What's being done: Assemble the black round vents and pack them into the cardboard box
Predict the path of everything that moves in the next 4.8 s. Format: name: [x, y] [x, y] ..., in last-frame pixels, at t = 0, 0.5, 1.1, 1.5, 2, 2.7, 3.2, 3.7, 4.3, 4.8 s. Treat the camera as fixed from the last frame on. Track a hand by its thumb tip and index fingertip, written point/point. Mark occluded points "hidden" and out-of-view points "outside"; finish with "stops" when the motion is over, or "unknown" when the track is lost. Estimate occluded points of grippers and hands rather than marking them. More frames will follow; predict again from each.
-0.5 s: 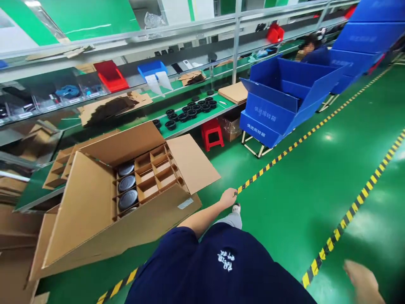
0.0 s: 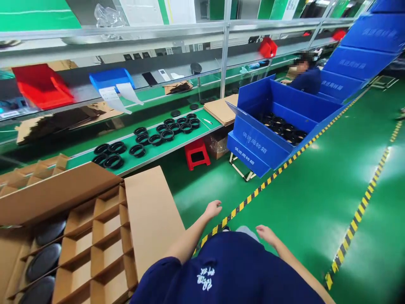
black round louvered vent cover: [175, 112] [175, 112] [175, 112] [175, 112] [167, 112] [172, 106] [177, 107] [179, 113] [190, 116] [191, 114]
left hand: [219, 209]/[221, 205] [204, 181]/[205, 179] [177, 162]/[178, 162] [170, 129]/[170, 127] [166, 123]/[166, 123] [165, 107]/[171, 107] [168, 107]/[176, 106] [173, 113]/[179, 111] [172, 119]/[177, 121] [172, 122]/[175, 123]

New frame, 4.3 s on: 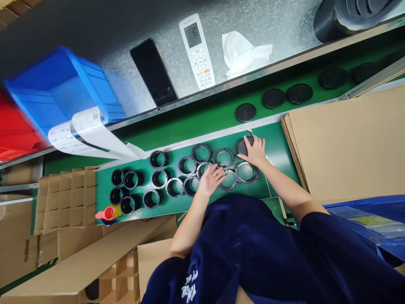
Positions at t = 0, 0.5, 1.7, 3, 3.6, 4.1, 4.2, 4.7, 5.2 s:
black round louvered vent cover: [246, 112] [246, 112] [230, 183] [251, 172] [256, 173] stops
black round louvered vent cover: [273, 99] [273, 99] [273, 99] [273, 99] [273, 99] [225, 148] [220, 159] [227, 181] [225, 189]
left hand: [210, 166]/[218, 165] [209, 166]/[213, 164] [206, 172]/[230, 167] [209, 183]/[221, 185] [206, 169]/[211, 168] [211, 153]/[214, 146] [209, 155]/[215, 146] [205, 173]/[226, 167] [209, 181]/[230, 181]
right hand: [238, 154]/[245, 136] [246, 119]/[250, 117] [238, 184]/[227, 179] [242, 176]/[248, 158] unknown

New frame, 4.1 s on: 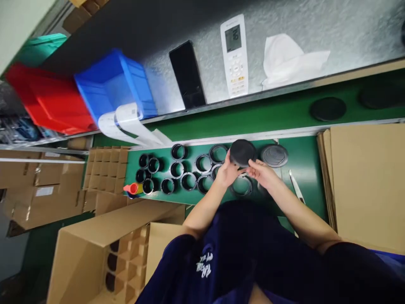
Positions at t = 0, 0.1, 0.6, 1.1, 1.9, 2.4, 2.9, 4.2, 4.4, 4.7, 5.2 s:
black round louvered vent cover: [243, 154] [236, 165] [239, 192] [236, 198] [244, 190] [238, 191] [242, 189] stops
black round louvered vent cover: [328, 109] [328, 109] [328, 109] [328, 109] [328, 109] [328, 109] hidden [233, 197] [233, 199] [231, 196] [238, 164]
left hand: [229, 158]/[233, 151] [225, 160]/[233, 152] [219, 178]/[241, 176] [221, 185]/[242, 190] [213, 193]/[223, 197] [212, 190]/[216, 191] [223, 166]/[222, 158] [213, 188]/[233, 187] [215, 189]/[238, 190] [217, 188]/[237, 191] [212, 184]/[225, 182]
right hand: [249, 158]/[250, 164] [245, 172]/[243, 179] [245, 192]/[236, 186] [241, 212]/[234, 194] [234, 200]/[239, 180] [235, 183]/[237, 169] unknown

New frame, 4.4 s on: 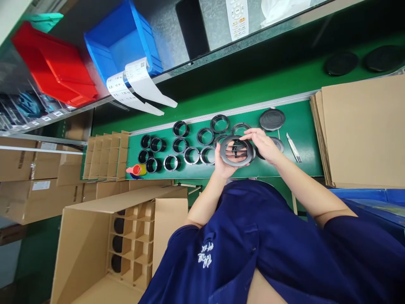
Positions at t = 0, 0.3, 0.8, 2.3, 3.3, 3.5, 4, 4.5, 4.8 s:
black round louvered vent cover: [236, 151] [234, 152] [238, 131] [245, 119] stops
black round louvered vent cover: [340, 63] [340, 63] [340, 63] [227, 122] [222, 150] [221, 150] [214, 145] [219, 124] [218, 125]
left hand: [218, 142]/[240, 142] [220, 145]/[239, 145] [214, 146]/[227, 147] [223, 122]/[228, 121] [199, 143]/[222, 139] [199, 145]/[220, 143] [196, 142]/[211, 140] [205, 146]/[203, 141] [202, 141]/[199, 139]
right hand: [252, 133]/[239, 139] [241, 156]/[236, 144] [231, 144]/[235, 123] [238, 117]/[241, 125] [228, 135]/[219, 139] [222, 151]/[215, 144] [212, 156]/[205, 135] [209, 125]/[213, 111] [218, 110]/[223, 101]

